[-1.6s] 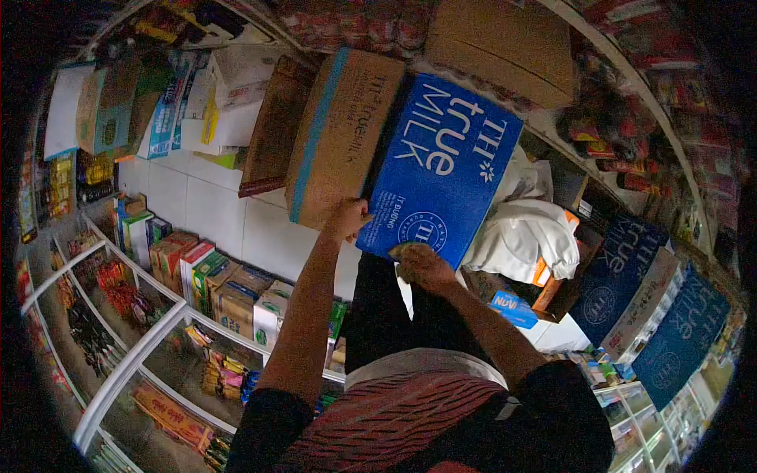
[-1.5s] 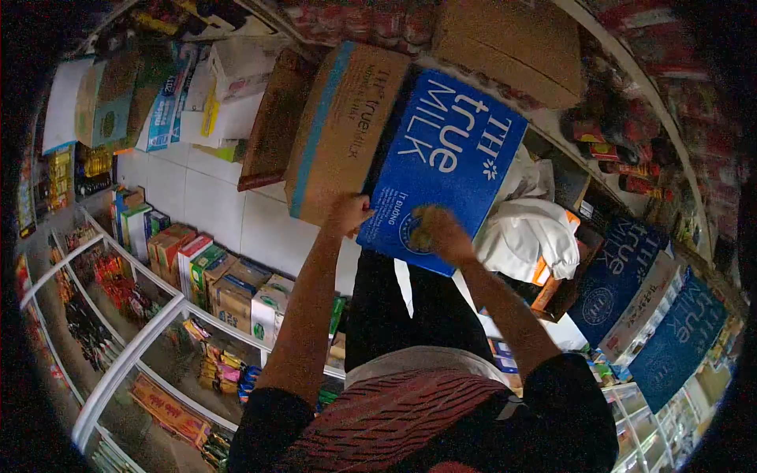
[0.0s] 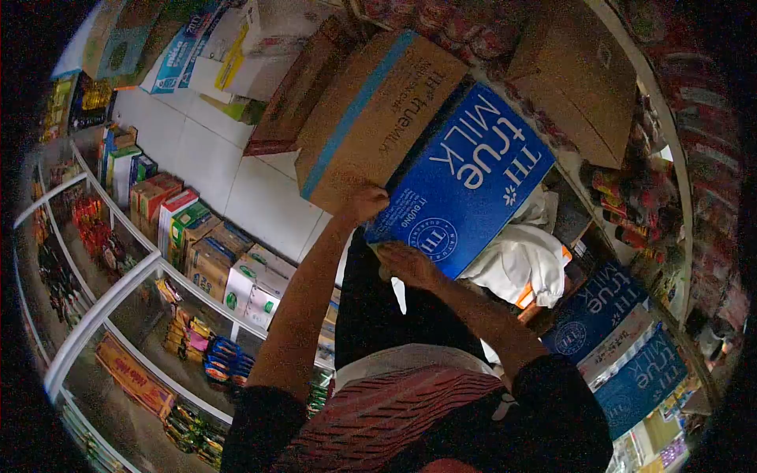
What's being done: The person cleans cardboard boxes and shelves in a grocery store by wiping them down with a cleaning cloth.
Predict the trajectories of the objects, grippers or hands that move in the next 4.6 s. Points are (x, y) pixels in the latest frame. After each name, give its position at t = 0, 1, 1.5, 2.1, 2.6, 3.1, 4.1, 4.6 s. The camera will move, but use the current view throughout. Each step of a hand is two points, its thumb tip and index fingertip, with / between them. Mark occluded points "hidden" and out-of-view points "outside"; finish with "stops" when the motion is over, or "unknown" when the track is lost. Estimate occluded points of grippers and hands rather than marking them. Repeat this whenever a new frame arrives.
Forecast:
yellow-green cleaning cloth: (387, 255) (461, 184) (426, 247) (478, 213) (542, 173) (454, 273) (363, 256) (339, 192)
left hand: (386, 200)/(384, 197) (397, 203)/(386, 210) (397, 203)/(387, 201) (398, 201)/(390, 203) (395, 201)/(384, 203) (399, 203)/(389, 207) (379, 254)/(391, 236) (359, 210)/(365, 182)
right hand: (387, 262)/(378, 255) (456, 186)/(461, 162) (422, 262)/(422, 241) (476, 229)/(493, 210) (543, 173)/(544, 163) (446, 274)/(452, 268) (377, 247)/(366, 233) (400, 206)/(385, 210)

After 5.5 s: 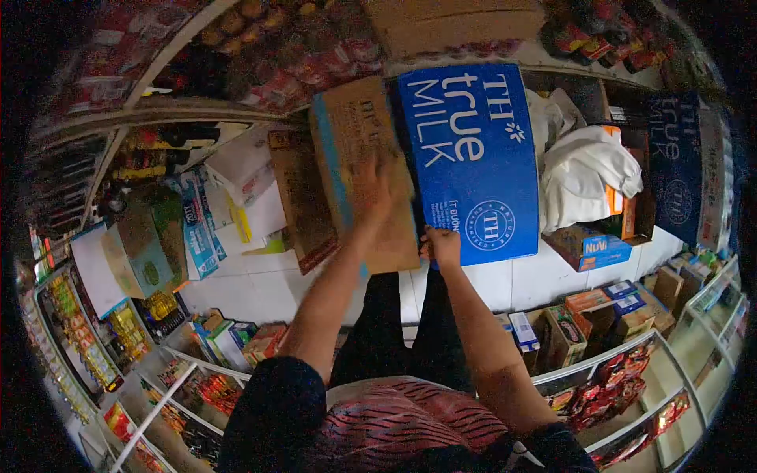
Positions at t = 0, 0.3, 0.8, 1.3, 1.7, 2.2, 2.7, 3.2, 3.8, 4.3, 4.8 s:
yellow-green cleaning cloth: (378, 180) (338, 149) (344, 233) (318, 121) (362, 241) (338, 171) (332, 125) (361, 252) (397, 277) (338, 232) (361, 109)
left hand: (393, 180)/(383, 157) (361, 145)/(346, 123) (339, 227)/(346, 217) (312, 109)/(325, 110) (355, 230)/(374, 225) (328, 162)/(343, 159) (319, 122)/(335, 119) (356, 247)/(370, 236) (375, 250)/(396, 243) (343, 230)/(337, 216) (393, 120)/(386, 93)

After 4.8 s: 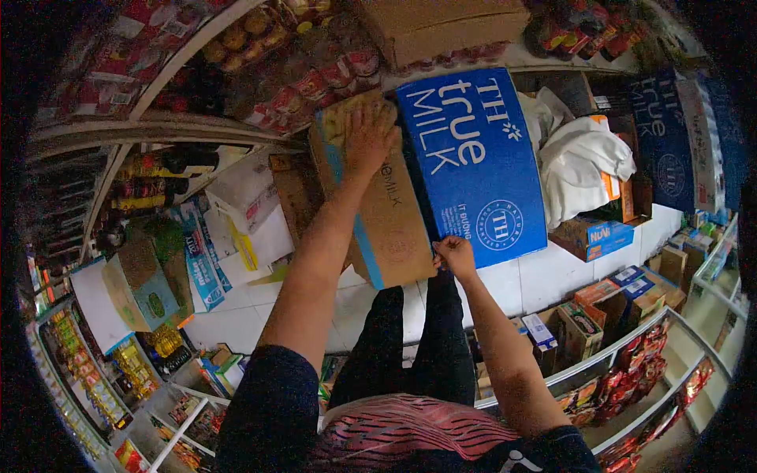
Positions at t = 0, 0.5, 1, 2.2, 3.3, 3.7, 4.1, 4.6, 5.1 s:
yellow-green cleaning cloth: (364, 122) (392, 217) (382, 235) (391, 222) (442, 216) (364, 196) (368, 228) (367, 192) (379, 181)
shrink-wrapped six-pack of yellow-capped bottles: (240, 41) (240, 41) (240, 41) (276, 33) (383, 215) (375, 218) stops
left hand: (397, 130)/(388, 104) (424, 236)/(424, 209) (368, 228)/(371, 217) (264, 62)/(249, 27) (370, 238)/(352, 189) (384, 236)/(336, 216) (382, 235)/(354, 212) (391, 238)/(354, 210) (386, 234)/(354, 212)
right hand: (435, 243)/(438, 252) (437, 243)/(438, 250) (372, 267)/(381, 241) (385, 245)/(396, 223) (436, 220)/(453, 201) (378, 233)/(360, 205) (364, 244)/(362, 217) (367, 199)/(354, 179) (377, 202)/(370, 186)

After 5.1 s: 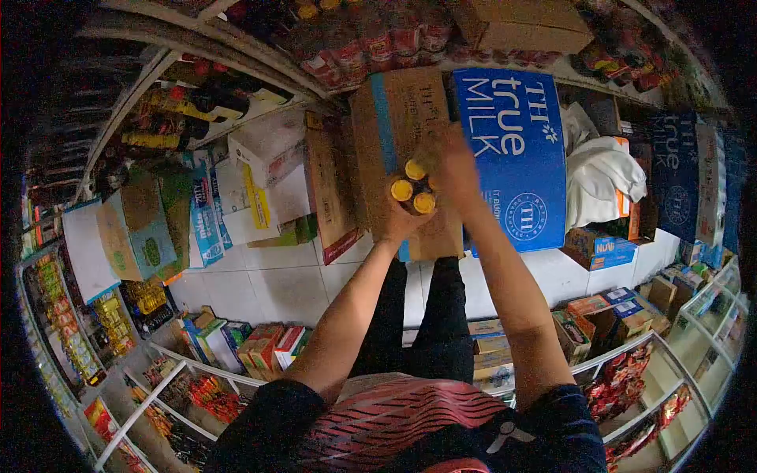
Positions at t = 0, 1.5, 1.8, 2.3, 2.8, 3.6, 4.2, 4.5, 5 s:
yellow-green cleaning cloth: (433, 150) (409, 164) (476, 154) (479, 196) (396, 218) (475, 208) (491, 198) stops
shrink-wrapped six-pack of yellow-capped bottles: (426, 180) (426, 172) (425, 170) (430, 184) (440, 192) (438, 191) (383, 132) (327, 27) (342, 11)
left hand: (429, 203)/(400, 176) (435, 213)/(401, 174) (429, 206)/(392, 170) (406, 166)/(414, 178) (398, 185)/(430, 197) (402, 178)/(429, 216) (345, 140)/(366, 135) (296, 33)/(289, 35) (318, 19)/outside
right hand: (427, 170)/(423, 153) (408, 182)/(394, 163) (480, 151)/(484, 133) (491, 193)/(497, 176) (406, 208)/(388, 192) (472, 206)/(485, 190) (499, 193)/(510, 175) (497, 190)/(508, 178) (498, 190)/(505, 181)

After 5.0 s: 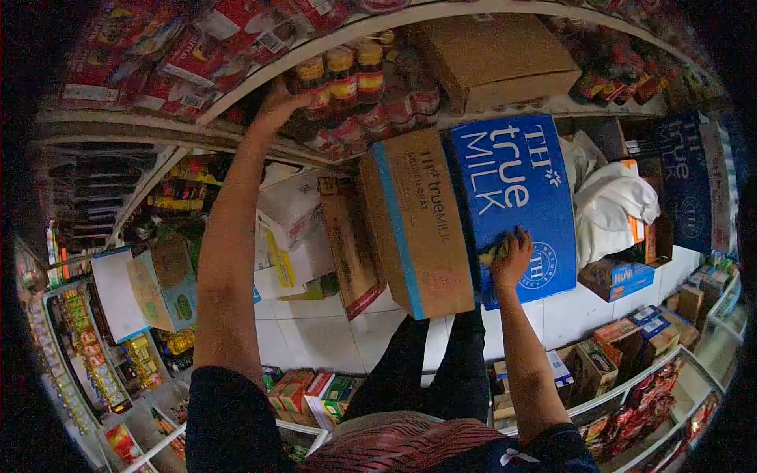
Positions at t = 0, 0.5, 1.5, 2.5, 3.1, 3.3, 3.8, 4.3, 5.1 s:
yellow-green cleaning cloth: (497, 252) (497, 253) (458, 324) (235, 446) (158, 322) (150, 277) (133, 281) (141, 268) (160, 304)
shrink-wrapped six-pack of yellow-capped bottles: (337, 80) (326, 86) (352, 88) (352, 88) hidden hidden hidden hidden hidden
left hand: (312, 98)/(280, 71) (309, 105)/(293, 79) (385, 399)/(376, 388) (241, 455)/(232, 439) (197, 401)/(193, 395) (177, 387)/(172, 381) (153, 340)/(147, 332) (144, 308)/(138, 295) (145, 304)/(142, 290)
right hand: (504, 245)/(510, 235) (503, 245)/(509, 233) (457, 317)/(455, 305) (237, 444)/(226, 438) (161, 319)/(148, 314) (154, 278)/(146, 266) (136, 281)/(125, 271) (142, 271)/(137, 260) (159, 305)/(158, 300)

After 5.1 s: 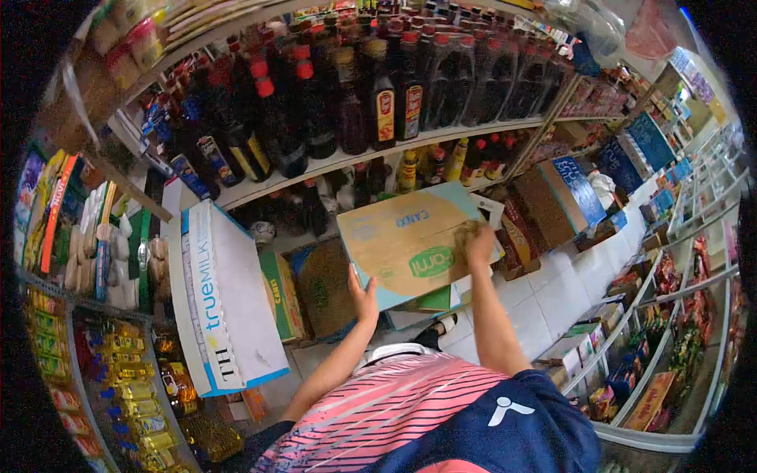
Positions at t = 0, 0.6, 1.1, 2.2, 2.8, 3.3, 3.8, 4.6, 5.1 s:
yellow-green cleaning cloth: (467, 235) (466, 244) (435, 256) (420, 247) (444, 251) (464, 238) (403, 273) (460, 235) (387, 289)
left hand: (374, 277)/(352, 265) (367, 276)/(351, 268) (366, 278)/(352, 266) (369, 284)/(360, 273) (366, 282)/(371, 278) (368, 283)/(367, 277) (366, 282)/(361, 275) (368, 284)/(350, 268) (366, 285)/(354, 268)
right hand: (467, 236)/(477, 223) (465, 245)/(476, 232) (437, 253)/(441, 241) (422, 248)/(426, 231) (441, 252)/(452, 235) (459, 236)/(466, 221) (410, 281)/(408, 260) (459, 231)/(465, 223) (391, 294)/(391, 276)

